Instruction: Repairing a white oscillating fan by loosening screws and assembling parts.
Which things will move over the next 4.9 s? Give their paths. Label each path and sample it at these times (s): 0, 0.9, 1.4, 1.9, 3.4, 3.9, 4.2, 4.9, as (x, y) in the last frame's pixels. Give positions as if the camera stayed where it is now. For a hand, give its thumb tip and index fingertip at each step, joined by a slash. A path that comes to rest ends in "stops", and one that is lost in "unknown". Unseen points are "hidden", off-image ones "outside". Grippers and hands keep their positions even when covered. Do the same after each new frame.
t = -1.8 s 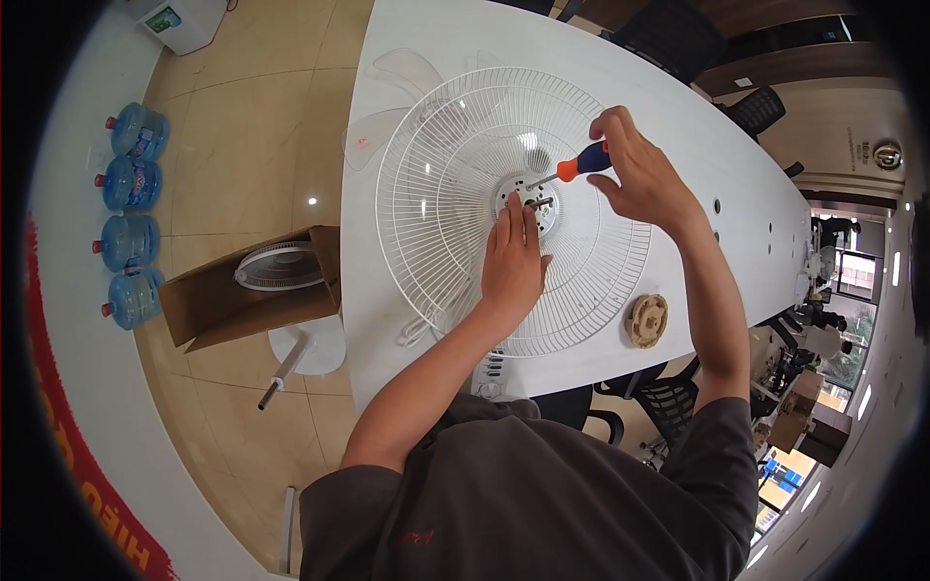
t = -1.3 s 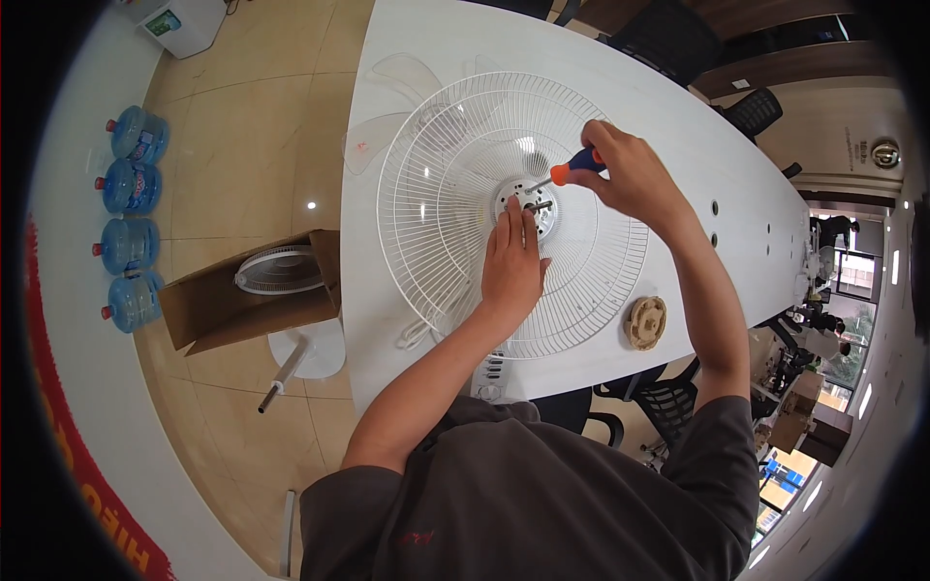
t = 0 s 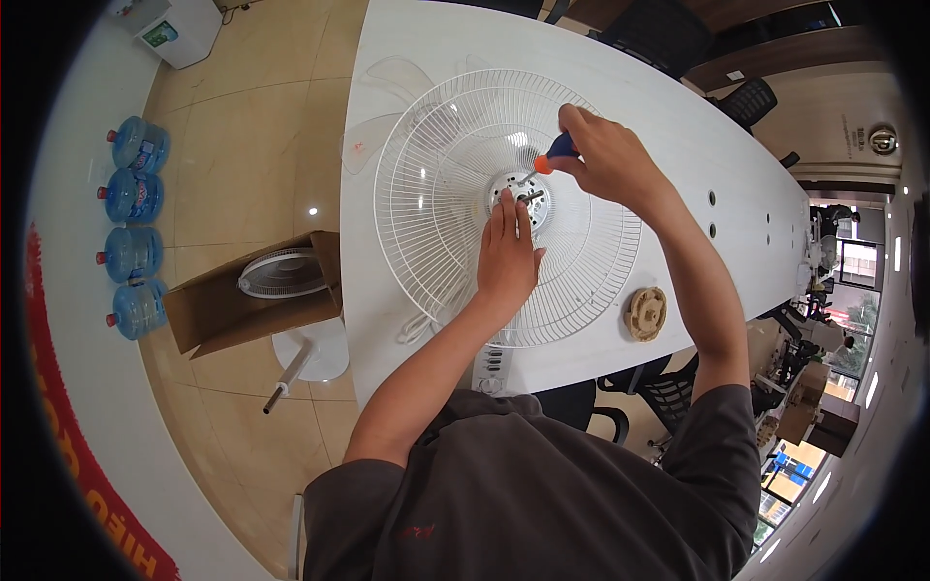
right hand: (545, 167)/(564, 124) (548, 163)/(561, 134) (544, 170)/(558, 134) (556, 175)/(566, 140) (573, 171)/(574, 149) (565, 161)/(563, 136) (573, 165)/(586, 143) (557, 174)/(564, 144)

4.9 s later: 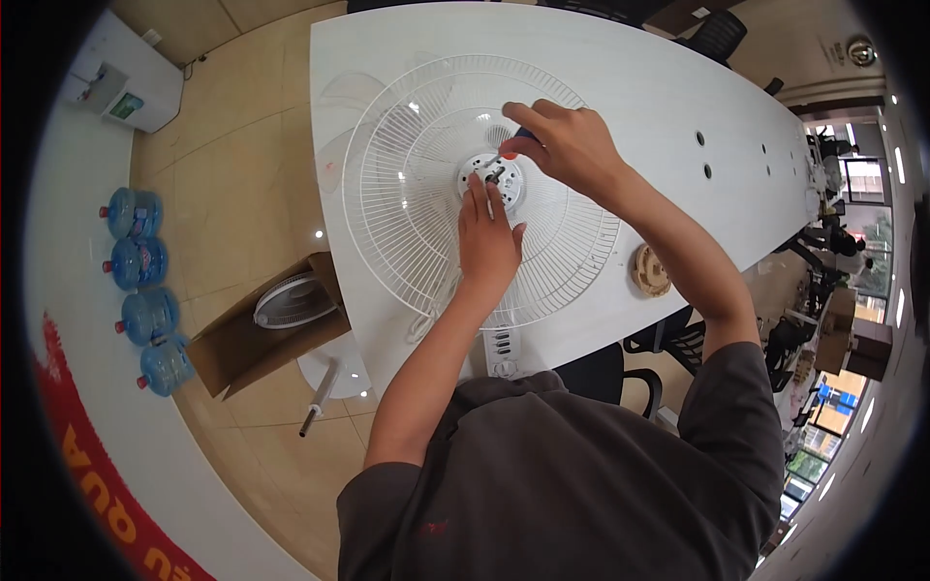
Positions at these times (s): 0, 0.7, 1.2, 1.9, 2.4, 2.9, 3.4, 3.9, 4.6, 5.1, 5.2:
right hand: (511, 149)/(510, 118) (516, 155)/(517, 110) (519, 152)/(540, 112) (514, 143)/(525, 117) (532, 151)/(538, 128) (516, 156)/(534, 118) (512, 144)/(515, 122) (532, 153)/(545, 129) (522, 142)/(527, 102) (507, 148)/(519, 104) (501, 155)/(512, 110)

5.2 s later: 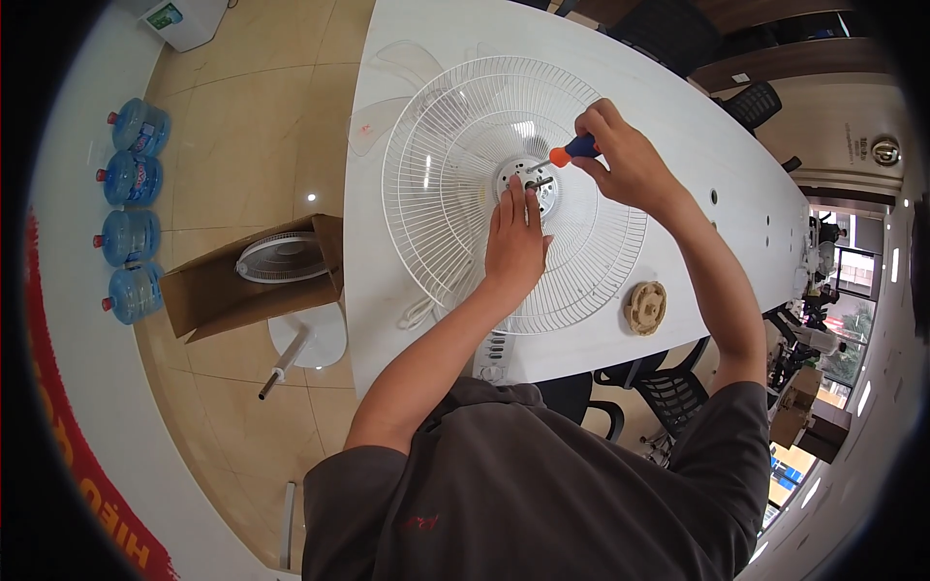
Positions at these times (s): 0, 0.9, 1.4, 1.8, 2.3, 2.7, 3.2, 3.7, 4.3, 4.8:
right hand: (559, 165)/(578, 126) (560, 157)/(580, 118) (556, 159)/(582, 130) (575, 166)/(581, 139) (567, 159)/(582, 129) (567, 158)/(589, 125) (564, 160)/(586, 134) (583, 161)/(591, 148) (579, 170)/(585, 137) (557, 163)/(576, 143)

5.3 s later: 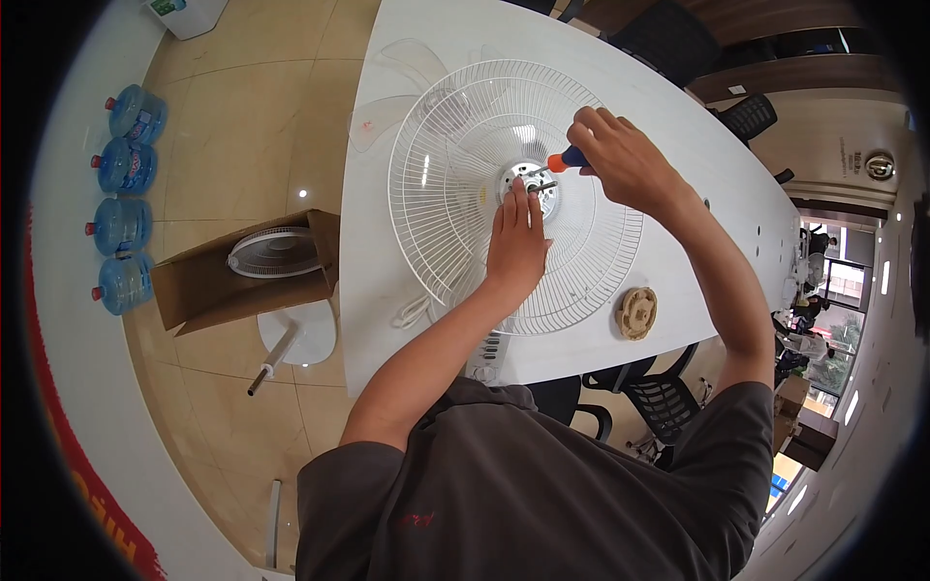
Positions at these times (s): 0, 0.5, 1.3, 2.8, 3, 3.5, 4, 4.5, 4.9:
blue and orange screwdriver: (559, 161) (560, 163) (558, 159) (554, 302) (562, 298) (569, 306) stops
white fan with wire grille: (526, 195) (526, 195) (526, 195) (526, 195) (526, 195) (521, 193) (502, 183) (513, 190) (511, 192)
left hand: (546, 241)/(529, 195) (548, 240)/(530, 194) (547, 241)/(528, 195) (517, 231)/(500, 182) (521, 228)/(504, 179) (504, 221)/(496, 177) (393, 259)/(386, 248) (441, 275)/(422, 225) (438, 284)/(418, 233)
right hand: (579, 164)/(577, 137) (560, 161)/(588, 152) (587, 164)/(573, 146) (554, 312)/(551, 317) (556, 310)/(573, 315) (450, 317)/(494, 281) (454, 306)/(492, 273) stops

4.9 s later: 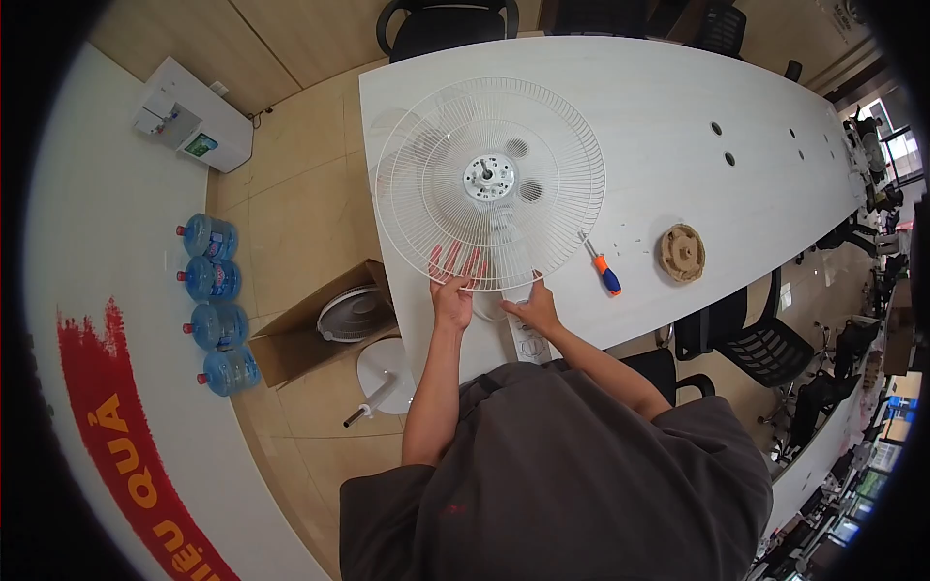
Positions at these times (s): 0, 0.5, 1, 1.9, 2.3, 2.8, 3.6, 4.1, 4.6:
white fan with wire grille: (491, 183) (493, 181) (494, 179) (513, 186) (514, 189) (502, 185) stops
clear plastic fan blade: (427, 144) (427, 144) (427, 144) (427, 144) (422, 159) (403, 157) (219, 163) (407, 145) (489, 163)
left hand: (466, 280)/(441, 246) (473, 275)/(447, 244) (455, 269)/(443, 249) (436, 170)/(421, 157) (444, 168)/(428, 149) (423, 168)/(411, 144) (195, 171)/(201, 160) (357, 168)/(394, 134) (459, 169)/(480, 158)
right hand: (501, 303)/(529, 263) (610, 223)/(590, 224) (593, 218)/(592, 205) (603, 229)/(604, 218) (607, 230)/(608, 219) (599, 227)/(600, 218) (586, 221)/(587, 212) stops

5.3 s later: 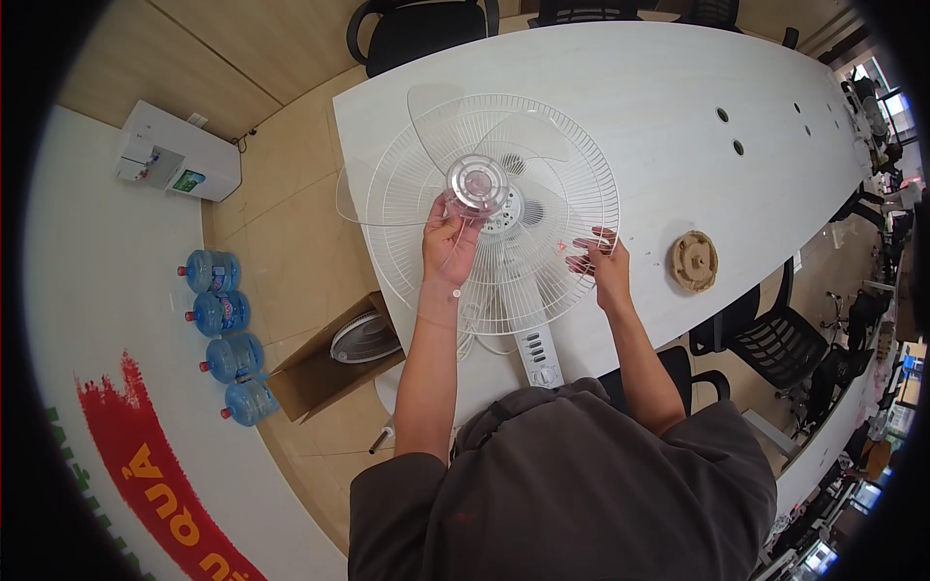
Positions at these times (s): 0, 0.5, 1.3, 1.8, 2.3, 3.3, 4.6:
white fan with wire grille: (497, 214) (497, 213) (495, 215) (495, 214) (500, 213) (494, 215) (544, 199)
clear plastic fan blade: (477, 184) (494, 193) (488, 186) (484, 188) (495, 192) (565, 200) (565, 200)
left hand: (456, 211)/(450, 189) (471, 216)/(472, 196) (467, 213)/(467, 193) (435, 221)/(444, 208) (501, 205)/(480, 187) (364, 293)/(359, 287) (560, 335)/(534, 317)

